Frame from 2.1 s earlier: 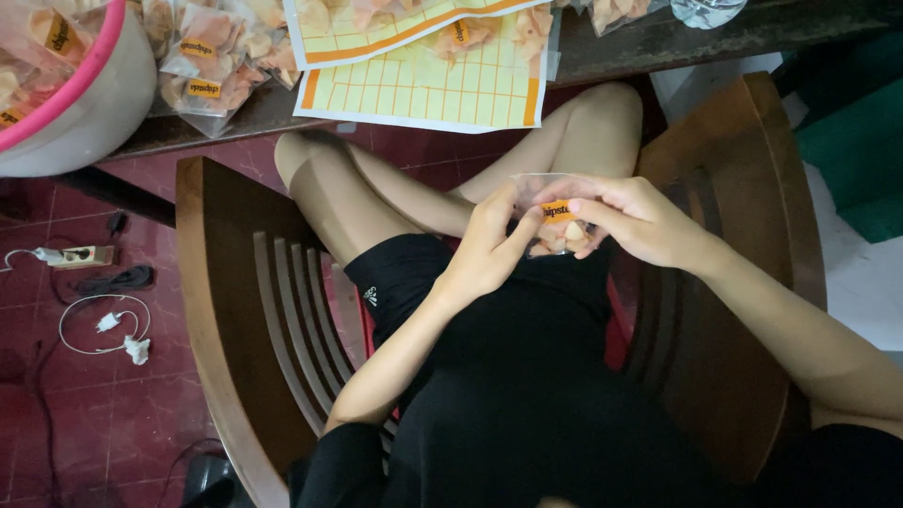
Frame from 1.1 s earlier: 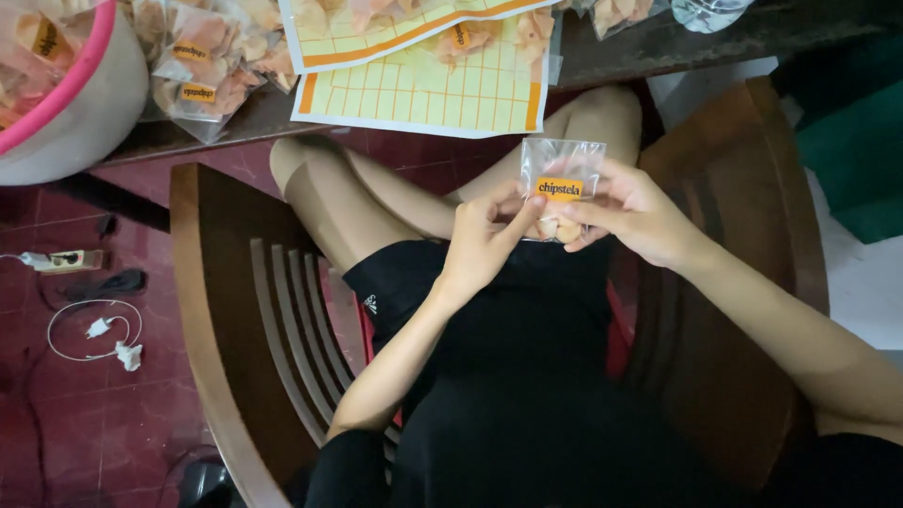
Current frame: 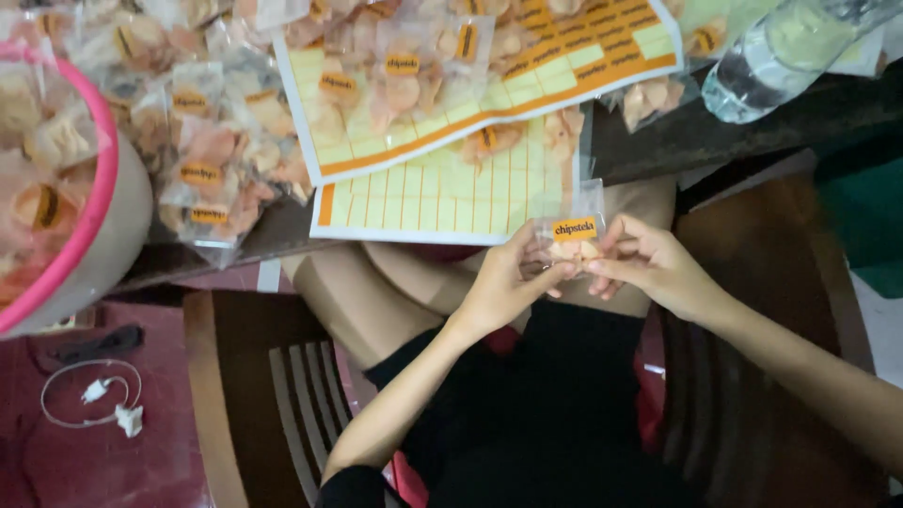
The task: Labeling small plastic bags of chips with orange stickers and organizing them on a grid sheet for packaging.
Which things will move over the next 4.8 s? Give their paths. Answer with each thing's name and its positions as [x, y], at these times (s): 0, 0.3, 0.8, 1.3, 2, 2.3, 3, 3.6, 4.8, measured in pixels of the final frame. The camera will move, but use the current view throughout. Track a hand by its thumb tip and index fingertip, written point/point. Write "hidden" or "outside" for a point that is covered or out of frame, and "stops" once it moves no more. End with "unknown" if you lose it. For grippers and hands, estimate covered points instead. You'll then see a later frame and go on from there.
small clear bag of chips: [571, 231] [554, 159] hidden hidden hidden hidden hidden hidden hidden
left hand: [578, 268]/[566, 224] [561, 194]/[523, 122] [520, 5]/outside [599, 98]/[612, 26] [612, 72]/[606, 31] [613, 71]/[615, 33] [615, 65]/[621, 39] [616, 37]/[628, 33] [605, 46]/[613, 26]
right hand: [593, 265]/[596, 255] [580, 192]/[592, 145] [588, 62]/[588, 8] [614, 82]/[617, 49] [618, 63]/[628, 64] [622, 57]/[631, 65] [625, 51]/[631, 57] [623, 56]/[628, 49] [685, 38]/outside

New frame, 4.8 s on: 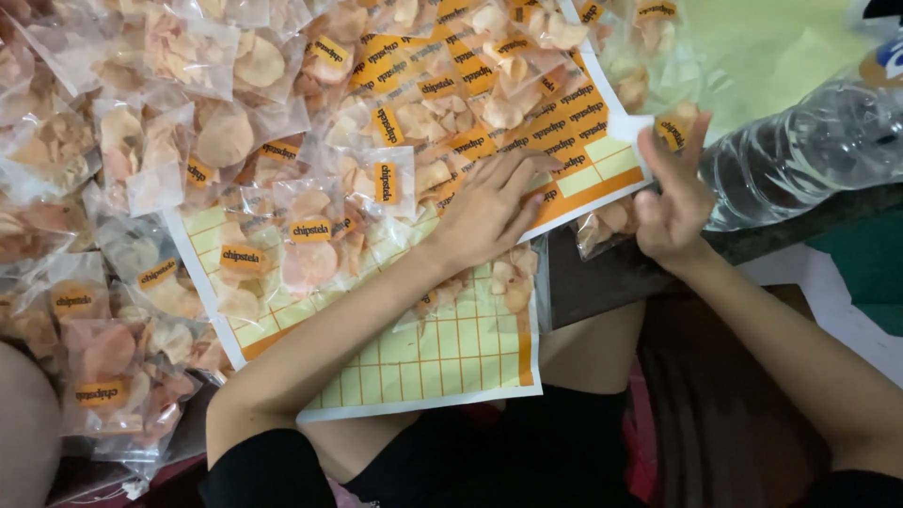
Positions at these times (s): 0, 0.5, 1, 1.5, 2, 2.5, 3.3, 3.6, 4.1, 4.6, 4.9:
small clear bag of chips: [515, 279] [515, 279] [515, 279] [541, 297] [524, 278] [528, 259] [519, 246] [518, 254] [520, 256] [534, 276] [533, 276]
orange chipstela sticker: [629, 128] [556, 202] [545, 242] [562, 220] [582, 206] [568, 231] [547, 258] [552, 269] [549, 262] [565, 306] [542, 280]
left hand: [546, 194]/[554, 166] [525, 199]/[538, 210] [458, 285]/[523, 282] [545, 342]/[539, 342] [520, 300]/[517, 288] [533, 280]/[544, 235] [520, 278]/[517, 216] [529, 276]/[527, 218] [528, 276]/[531, 222] [539, 305]/[539, 258] [535, 303]/[539, 249]
right hand: [639, 197]/[639, 137] [582, 228]/[560, 216] [565, 248]/[551, 257] [570, 244]/[585, 251] [551, 289]/[603, 220] [572, 246]/[587, 211] [544, 263]/[544, 225] [542, 271]/[542, 258] [556, 257]/[548, 240] [572, 282]/[570, 296] [551, 269]/[543, 264]

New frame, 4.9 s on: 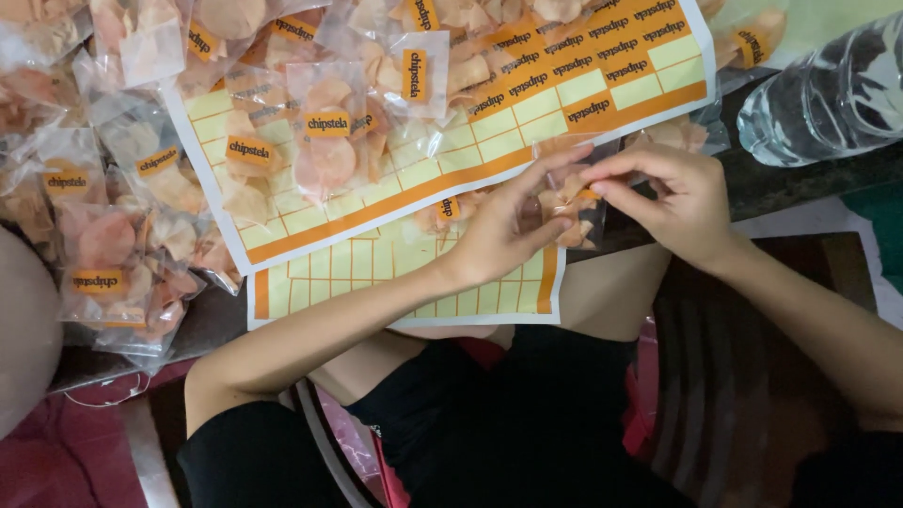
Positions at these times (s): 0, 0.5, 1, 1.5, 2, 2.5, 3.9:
left hand: [573, 221]/[589, 155] [574, 219]/[589, 150] [574, 219]/[590, 152] [575, 221]/[592, 156] [583, 213]/[598, 143] [566, 197]/[594, 158] [580, 197]/[602, 159]
right hand: [596, 182]/[588, 175] [596, 192]/[605, 163] [589, 190]/[600, 160] [590, 190]/[598, 157] [591, 182]/[596, 158] [590, 186]/[593, 157] [593, 189]/[635, 106]

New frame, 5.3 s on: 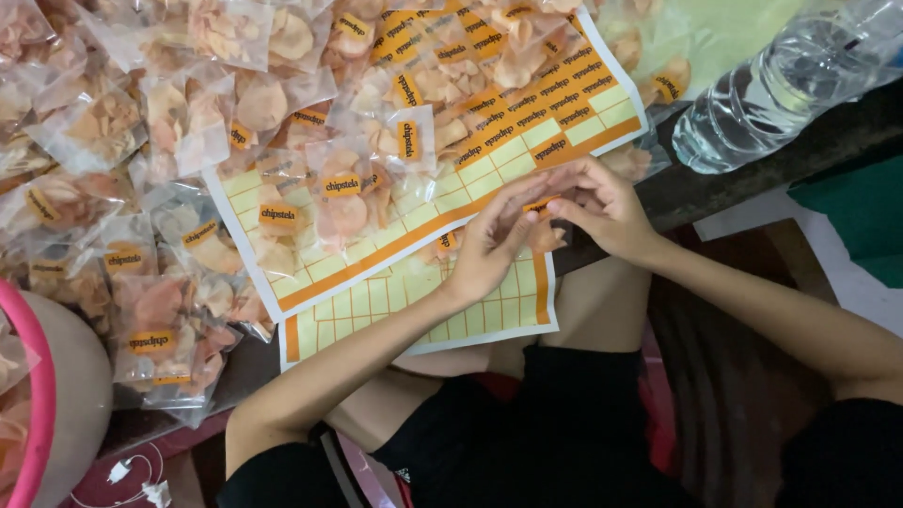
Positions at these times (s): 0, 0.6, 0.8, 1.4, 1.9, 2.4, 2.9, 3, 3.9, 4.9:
small clear bag of chips: [540, 217] [538, 216] [535, 221] [535, 219] [540, 220] [542, 219] [541, 220] [542, 219] [541, 198] [345, 228]
orange chipstela sticker: [539, 206] [535, 209] [534, 214] [537, 208] [544, 209] [545, 210] [542, 211] [544, 210] [539, 193] [356, 206]
left hand: [537, 212]/[548, 171] [543, 217]/[540, 165] [547, 214]/[549, 171] [537, 205]/[544, 168] [535, 207]/[545, 169] [524, 207]/[540, 170] [531, 208]/[543, 164] [526, 205]/[543, 167] [533, 218]/[528, 145] [336, 280]/[262, 228]
right hand: [550, 203]/[550, 179] [549, 206]/[556, 179] [545, 207]/[549, 184] [547, 208]/[551, 183] [547, 209]/[549, 182] [558, 205]/[552, 183] [555, 205]/[547, 181] [558, 202]/[549, 180] [554, 215]/[575, 143] [381, 318]/[333, 288]

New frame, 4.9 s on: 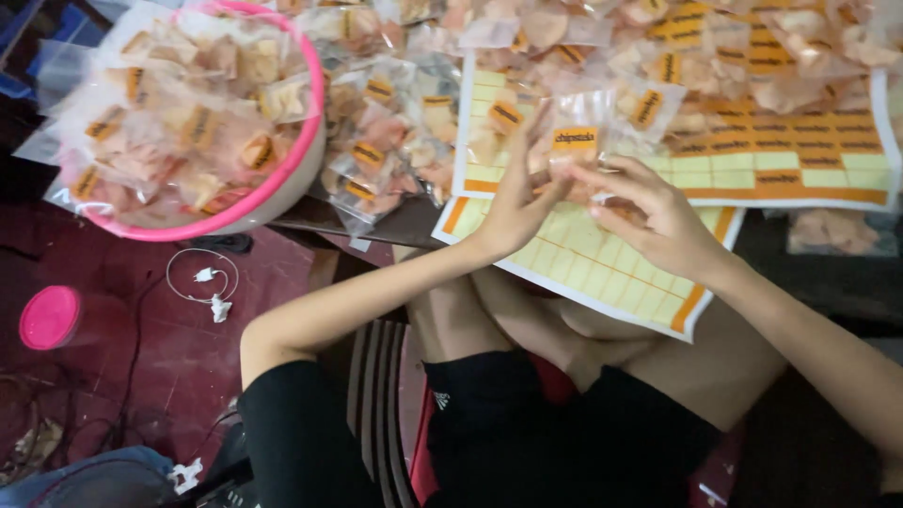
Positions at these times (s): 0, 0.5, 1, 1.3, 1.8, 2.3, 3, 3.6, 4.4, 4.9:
small clear bag of chips: [576, 141] [430, 67] [408, 113] stops
orange chipstela sticker: [574, 138] [428, 58] [403, 106] stops
labeled bag of round pink chips: [570, 125] [570, 125] [570, 125] [570, 125] [570, 125] [570, 125] [570, 125] [570, 125] [553, 145] [529, 151]
left hand: [565, 167]/[543, 94] [473, 126]/[418, 68] [400, 163]/[408, 88] [377, 142]/[376, 94] [460, 119]/[526, 123] outside [590, 18]/outside outside [674, 163]/[676, 53] [609, 99]/[675, 49]
right hand: [587, 213]/[571, 166] [454, 97]/[437, 53] [444, 229]/[412, 207] [428, 185]/[404, 163] [522, 126]/[496, 92] [586, 76]/[577, 13] [578, 7]/outside outside [668, 110]/[689, 41] [685, 139]/[696, 62]

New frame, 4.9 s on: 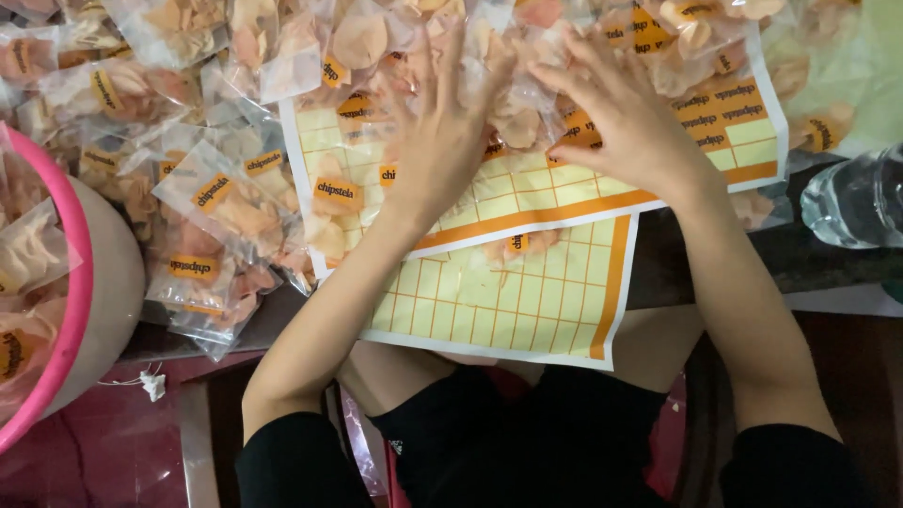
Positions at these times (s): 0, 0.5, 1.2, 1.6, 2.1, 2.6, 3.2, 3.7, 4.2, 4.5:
grid sheet with orange stickers: [536, 127] [536, 127] [536, 127] [536, 127] [536, 127] [536, 127] [536, 127] [532, 146] stops
left hand: [459, 116]/[510, 50] [536, 179]/[549, 130] [499, 132]/[557, 112] [513, 131]/[550, 114] [510, 131]/[554, 115] [511, 131]/[550, 116] [574, 190]/[589, 198] [655, 187]/[675, 173] [667, 191]/[705, 158] [693, 189]/[725, 166]
right hand: [550, 155]/[535, 68] [561, 140]/[543, 67] [564, 161]/[551, 143] [563, 160]/[556, 148] [559, 161]/[558, 151] [557, 156]/[554, 149] [630, 114]/[631, 113] [695, 214]/[687, 180] [694, 173]/[708, 160] [695, 165]/[710, 174]

